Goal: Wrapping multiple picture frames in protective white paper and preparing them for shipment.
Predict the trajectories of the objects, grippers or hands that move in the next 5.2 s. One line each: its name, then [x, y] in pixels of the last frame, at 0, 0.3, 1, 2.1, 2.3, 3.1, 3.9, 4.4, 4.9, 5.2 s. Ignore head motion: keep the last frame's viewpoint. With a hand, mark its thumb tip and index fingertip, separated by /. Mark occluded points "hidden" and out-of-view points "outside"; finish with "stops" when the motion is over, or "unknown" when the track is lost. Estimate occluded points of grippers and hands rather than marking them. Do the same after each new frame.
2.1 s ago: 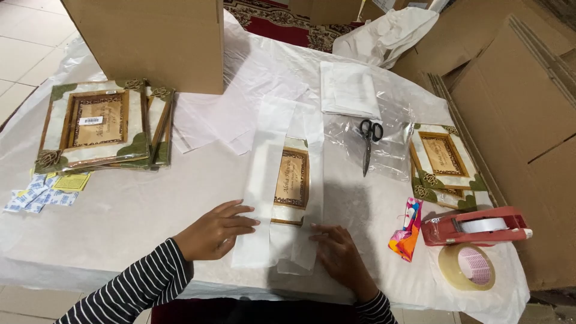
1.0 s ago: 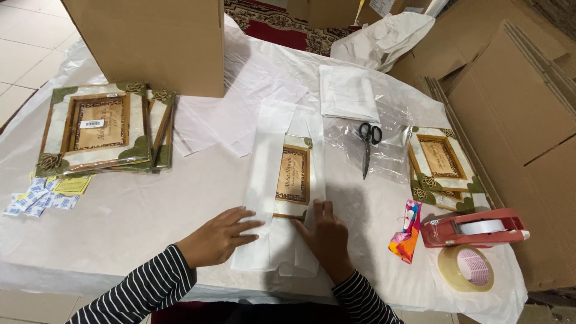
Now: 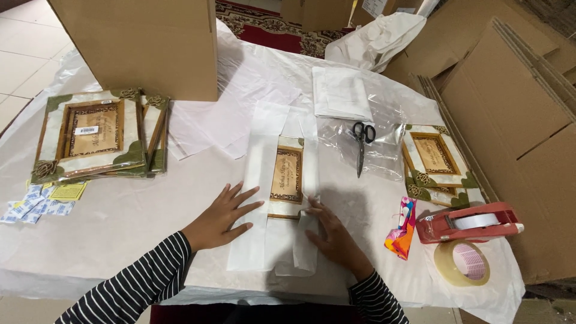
white wrapping paper sheet: [277, 185] [278, 186] [278, 186] [279, 184] [279, 185] [279, 172] [279, 181] stops
left hand: [250, 226]/[263, 203] [244, 223]/[261, 208] [230, 224]/[256, 222] [229, 230]/[257, 220] [229, 229]/[256, 217] [246, 219]/[255, 213] [238, 224]/[240, 220] [235, 224]/[241, 224] [234, 227]/[242, 230] [235, 227]/[244, 224]
right hand: [306, 233]/[303, 212] [322, 235]/[305, 215] [316, 247]/[303, 226] [315, 237]/[305, 225] [320, 234]/[308, 226] [312, 227]/[311, 221] [314, 235]/[317, 231] stops

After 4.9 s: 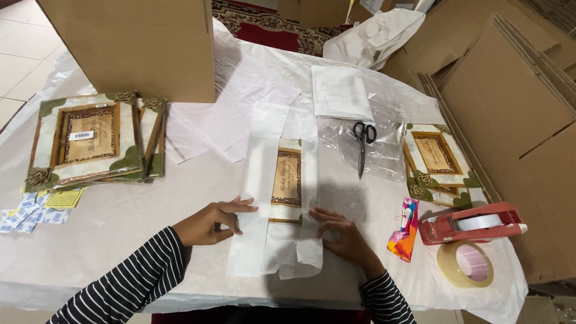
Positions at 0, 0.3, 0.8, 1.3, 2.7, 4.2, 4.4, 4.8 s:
left hand: [235, 233]/[242, 235] [235, 232]/[245, 229] [238, 231]/[245, 230] [237, 231]/[247, 225] [240, 228]/[250, 222] [256, 192]/[255, 192] [256, 188]/[257, 189] [264, 188]/[265, 185]
right hand: [317, 239]/[318, 238] [318, 240]/[318, 237] [316, 238]/[316, 224] [319, 237]/[317, 226] [315, 232]/[317, 230] [310, 207]/[319, 200] [313, 201]/[315, 201] [317, 198]/[321, 200]

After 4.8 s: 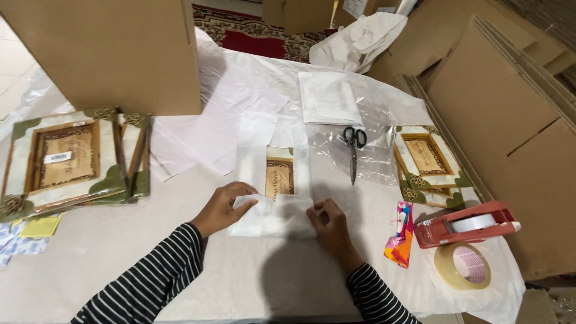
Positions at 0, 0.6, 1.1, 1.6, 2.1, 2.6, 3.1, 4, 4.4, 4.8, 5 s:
left hand: [253, 203]/[255, 200] [253, 202]/[253, 197] [253, 204]/[254, 196] [255, 201]/[261, 194] [258, 206]/[262, 187] [255, 204]/[265, 183] [257, 206]/[245, 168] [252, 203]/[246, 147] stops
right hand: [309, 210]/[314, 211] [311, 207]/[312, 198] [311, 207]/[304, 203] [311, 208]/[306, 204] [315, 204]/[310, 203] [313, 206]/[308, 203] [302, 207]/[314, 189] [295, 150]/[299, 145] [295, 154]/[295, 144] stops

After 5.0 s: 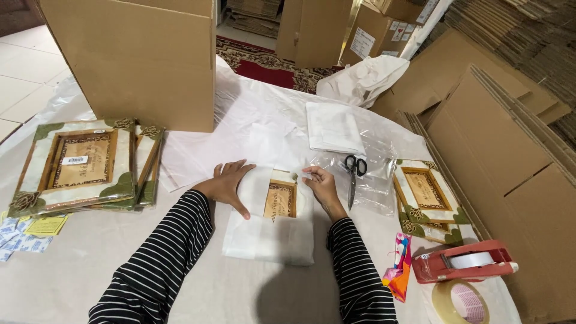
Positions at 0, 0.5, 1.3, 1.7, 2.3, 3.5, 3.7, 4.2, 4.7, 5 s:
picture frame with green corners: [277, 203] [277, 203] [273, 212] [266, 208] [273, 216] [266, 219] [266, 220] [269, 218] [270, 214] [272, 211]
white wrapping paper sheet: [271, 204] [272, 209] [268, 198] [261, 221] [254, 239] [254, 239] [254, 239] [263, 233] [266, 216] [266, 215]
left hand: [251, 222]/[254, 166] [270, 204]/[259, 163] [213, 204]/[221, 188] [214, 210]/[219, 187] [206, 215]/[218, 187] [220, 216]/[224, 193] [221, 217]/[224, 193] stops
right hand: [301, 178]/[303, 167] [299, 173]/[321, 164] [284, 213]/[310, 189] [287, 203]/[307, 182] [288, 193]/[280, 169] [260, 193]/[253, 176] [296, 205]/[299, 183] [316, 230]/[322, 205] [320, 193]/[322, 197] [314, 184]/[319, 183]

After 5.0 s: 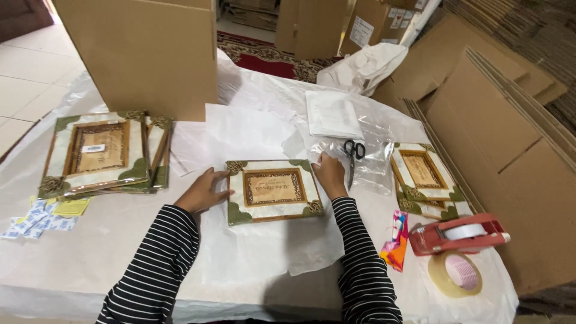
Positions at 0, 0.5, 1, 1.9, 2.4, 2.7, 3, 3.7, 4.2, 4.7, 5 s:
white wrapping paper sheet: [269, 193] [266, 197] [267, 197] [267, 201] [266, 199] [265, 200] [268, 203] [265, 200] [262, 197] [259, 201] [257, 201]
left hand: [231, 193]/[229, 171] [228, 195]/[226, 173] [225, 196]/[226, 174] [239, 238]/[237, 180] [238, 225]/[234, 177] [237, 219]/[243, 160] [321, 186]/[324, 163] [296, 148]/[301, 141] [297, 147]/[301, 138] [303, 146]/[301, 137] [302, 145]/[301, 140]
right hand: [313, 165]/[319, 164] [314, 175]/[308, 165] [323, 162]/[322, 169] [314, 199]/[316, 191] [312, 202]/[315, 192] [312, 203]/[313, 191] [310, 203]/[309, 193] [310, 206]/[307, 198] [312, 236]/[318, 223] [314, 226]/[317, 223] [310, 226]/[309, 217]

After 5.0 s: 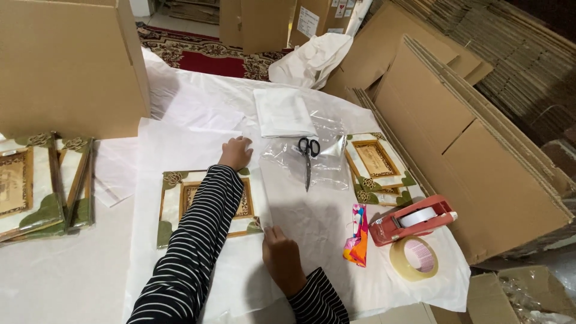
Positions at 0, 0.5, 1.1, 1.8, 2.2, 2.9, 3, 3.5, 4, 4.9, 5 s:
left hand: [252, 148]/[251, 142] [244, 143]/[251, 141] [260, 150]/[249, 137] [259, 150]/[250, 139] [259, 149]/[250, 141] [267, 167]/[248, 139] [267, 166]/[248, 139] [265, 168]/[252, 137] [267, 165]/[258, 154] [266, 169]/[261, 151] [255, 178]/[262, 154]
right hand: [267, 236]/[264, 226] [279, 250]/[278, 231] [271, 272]/[276, 256] [275, 285]/[268, 265] [275, 299]/[264, 258] [255, 284]/[267, 256] [246, 289]/[268, 259] [254, 269]/[267, 264] [262, 259]/[270, 245] [261, 265]/[267, 243] [260, 264]/[266, 243]

